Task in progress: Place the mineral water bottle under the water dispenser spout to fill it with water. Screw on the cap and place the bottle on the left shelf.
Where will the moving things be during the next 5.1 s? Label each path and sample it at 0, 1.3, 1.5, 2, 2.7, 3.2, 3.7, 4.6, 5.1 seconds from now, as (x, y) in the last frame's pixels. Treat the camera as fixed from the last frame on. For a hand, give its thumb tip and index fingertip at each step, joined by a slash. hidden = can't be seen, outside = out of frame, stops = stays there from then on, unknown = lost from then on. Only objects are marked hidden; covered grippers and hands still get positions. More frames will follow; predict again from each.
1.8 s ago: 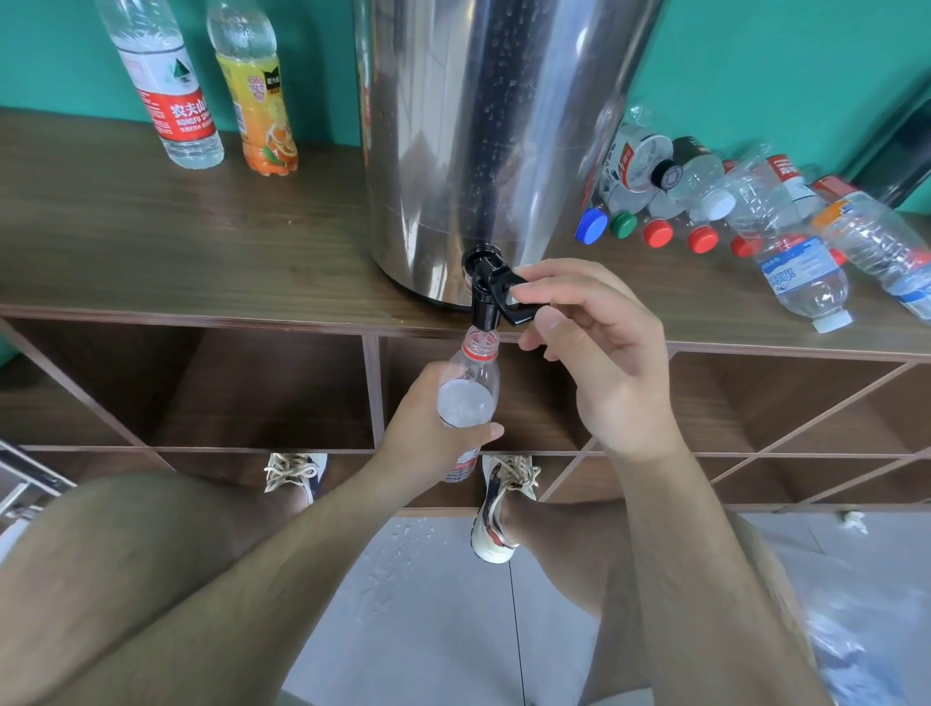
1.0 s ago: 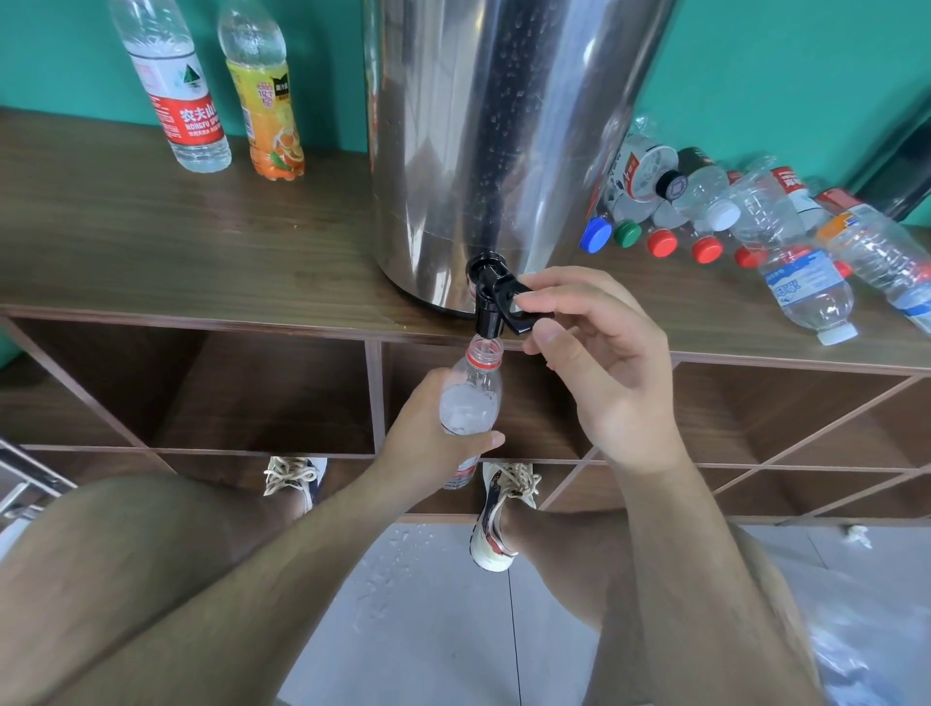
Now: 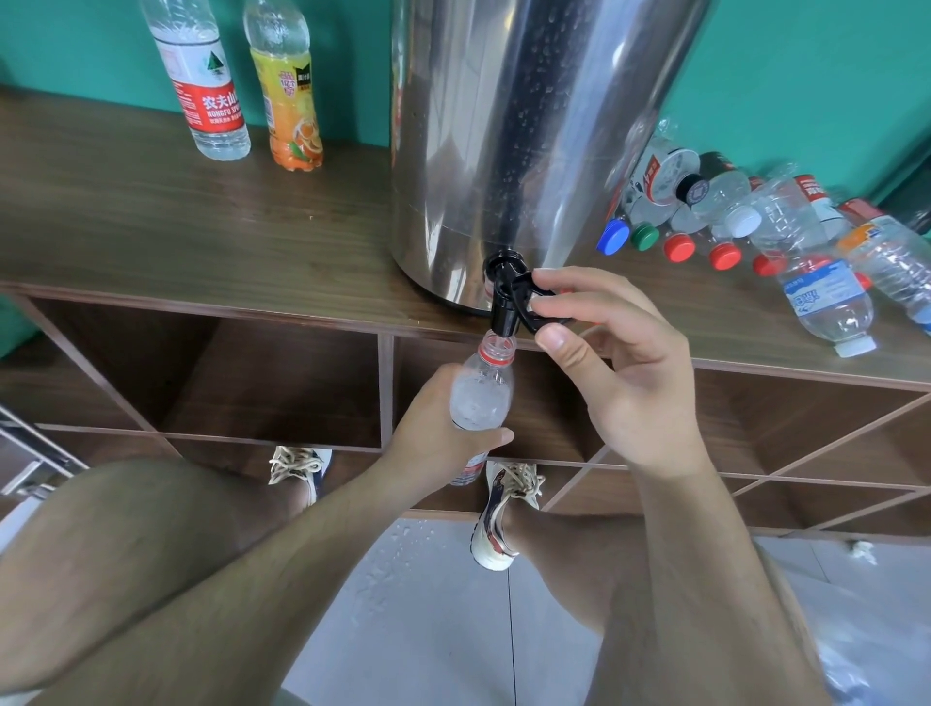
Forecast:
clear bottle with red and green label: (480, 400) (478, 398) (477, 398) (476, 400) (477, 399) (478, 400) (479, 397) (503, 426) (510, 441)
red bottle cap: hidden hidden hidden hidden hidden (592, 315) (592, 304) (542, 365) (553, 390)
black dispenser tap lever: (534, 304) (535, 304) (535, 306) (532, 308) (533, 302) (522, 245) stops
left hand: (514, 430)/(480, 373) (510, 426)/(479, 371) (510, 426)/(479, 371) (509, 426)/(477, 370) (509, 425)/(476, 371) (510, 428)/(480, 378) (512, 427)/(486, 375) (534, 462)/(511, 410) (528, 469)/(509, 436)
right hand: (544, 328)/(536, 304) (534, 332)/(523, 289) (536, 332)/(525, 294) (545, 315)/(525, 288) (543, 314)/(521, 291) (611, 240)/(580, 238) (578, 312)/(592, 290) (537, 380)/(551, 365) (570, 400)/(535, 374)

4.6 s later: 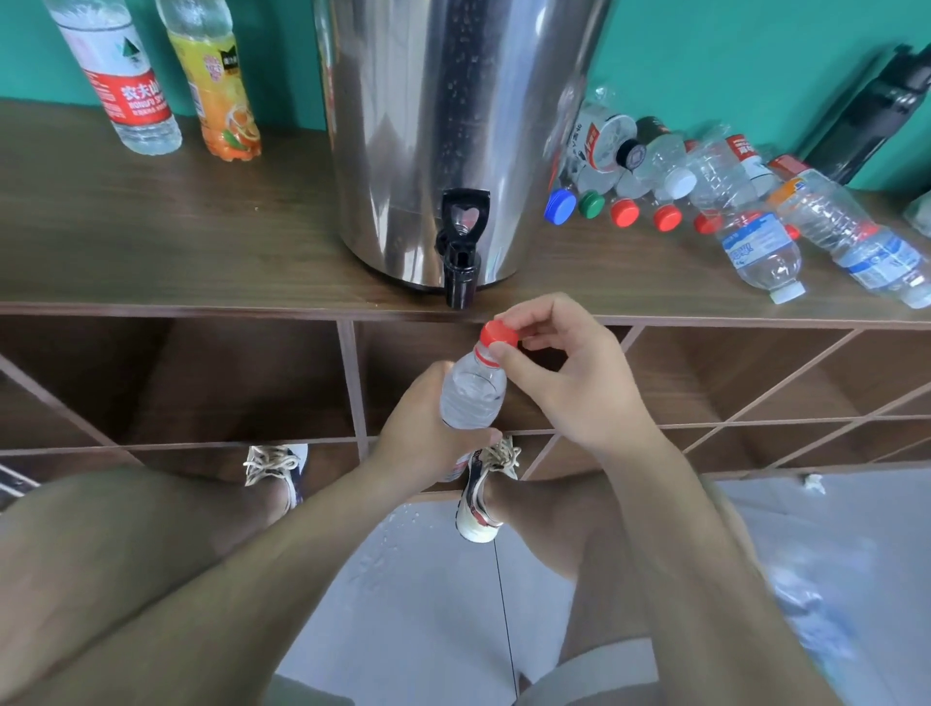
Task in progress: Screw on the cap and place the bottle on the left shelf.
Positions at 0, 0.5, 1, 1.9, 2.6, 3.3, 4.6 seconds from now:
clear bottle with red and green label: (470, 399) (478, 413) (483, 422) (334, 368) (139, 147) (226, 61) (271, 48)
red bottle cap: (499, 335) (512, 358) (524, 360) outside outside outside outside
left hand: (502, 430)/(476, 383) (497, 437)/(477, 408) (503, 450)/(492, 415) (423, 391)/(413, 277) (237, 156)/(203, 121) (225, 119)/(206, 48) (755, 249)/(775, 189)
right hand: (495, 349)/(506, 332) (529, 365)/(493, 344) (515, 368)/(510, 345) outside/(465, 105) (189, 65)/(213, 65) (239, 148)/(293, 88) (807, 255)/(795, 244)

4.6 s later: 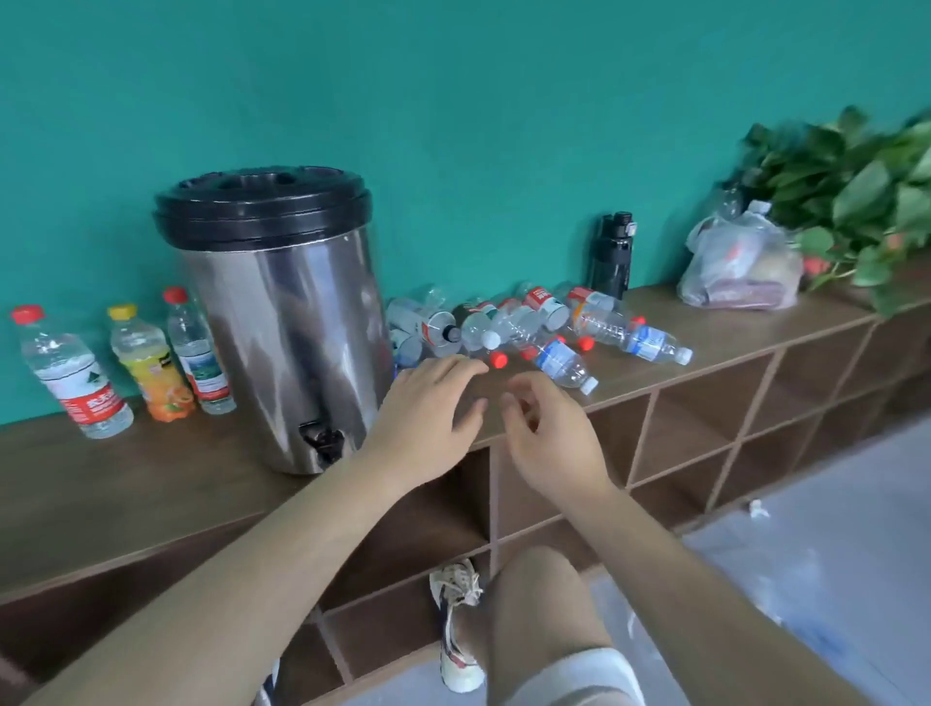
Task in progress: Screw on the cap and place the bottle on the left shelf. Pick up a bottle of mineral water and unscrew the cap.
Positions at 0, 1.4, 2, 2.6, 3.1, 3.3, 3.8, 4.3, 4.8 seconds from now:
clear bottle with blue label: (627, 333) (633, 314) (285, 403) (202, 514) (327, 548) (346, 565) (369, 533) stops
white bottle cap: (682, 355) hidden hidden hidden (365, 404) hidden hidden hidden hidden
left hand: (480, 402)/(482, 367) (608, 330)/(626, 277) (261, 458)/(261, 369) (228, 563)/(215, 496) (357, 574)/(341, 513) (374, 585)/(351, 544) (391, 546)/(364, 509) stops
right hand: (508, 396)/(506, 390) (662, 345)/(675, 297) (387, 312)/(421, 402) (233, 388)/(305, 431) (367, 405)/(351, 408) (380, 427)/(361, 433) (331, 419)/(330, 408) (313, 434)/(317, 415) (331, 425)/(324, 425)

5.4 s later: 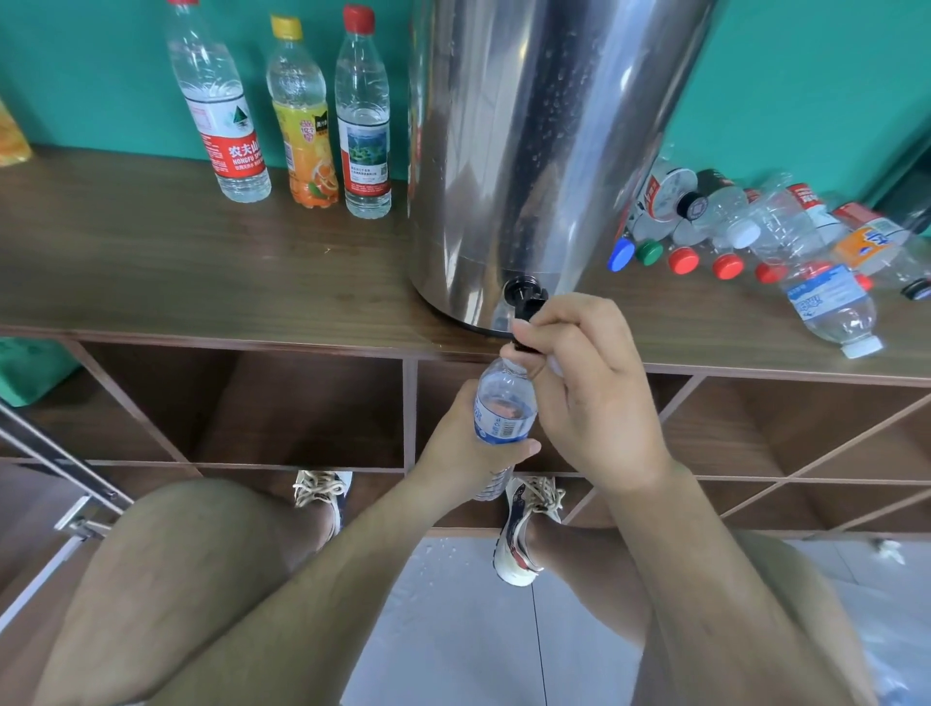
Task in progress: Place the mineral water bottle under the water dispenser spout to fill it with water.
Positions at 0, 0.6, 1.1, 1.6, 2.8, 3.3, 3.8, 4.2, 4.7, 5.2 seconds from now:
white bottle cap: hidden (597, 349) (610, 308) (597, 304) (610, 332) hidden hidden hidden hidden hidden
black dispenser tap lever: (528, 323) (534, 331) (534, 331) (534, 331) (534, 331) (552, 328) stops
right hand: (537, 347)/(527, 317) (619, 306)/(583, 337) (597, 306)/(586, 267) (586, 310)/(582, 270) (627, 293)/(619, 281) (543, 337)/(550, 320) (570, 351)/(565, 322) stops

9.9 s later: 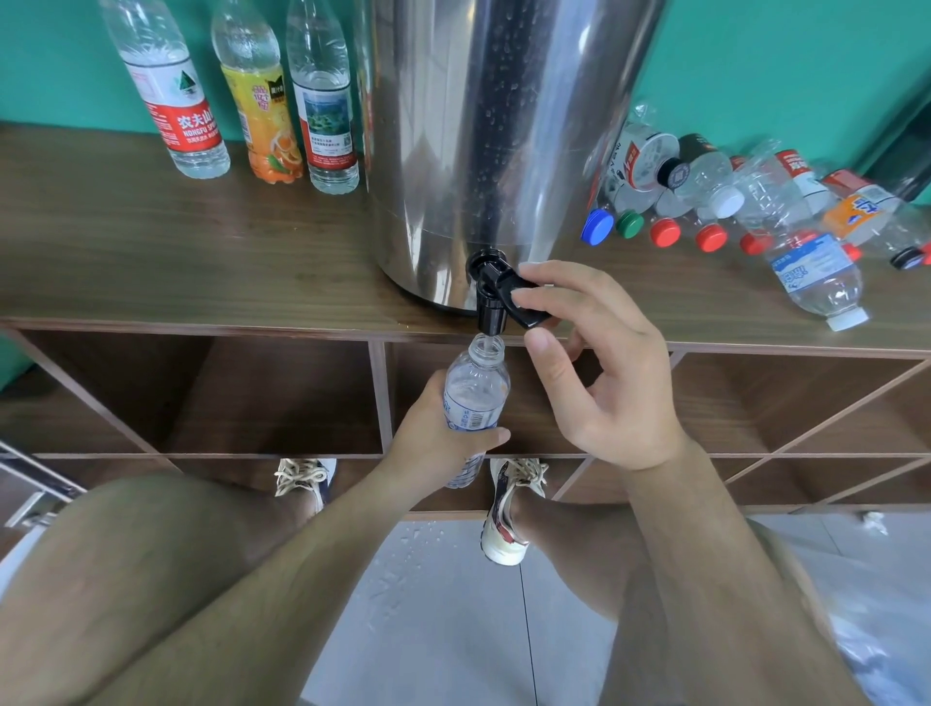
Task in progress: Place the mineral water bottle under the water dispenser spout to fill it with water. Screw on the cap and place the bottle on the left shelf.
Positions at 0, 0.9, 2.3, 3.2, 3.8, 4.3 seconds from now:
black dispenser tap lever: (521, 300) (518, 299) (518, 298) (517, 298) (502, 245) (499, 245)
right hand: (537, 326)/(522, 300) (544, 317)/(519, 294) (548, 311)/(521, 293) (553, 309)/(523, 295) (549, 224)/(531, 204) (563, 321)/(588, 289)

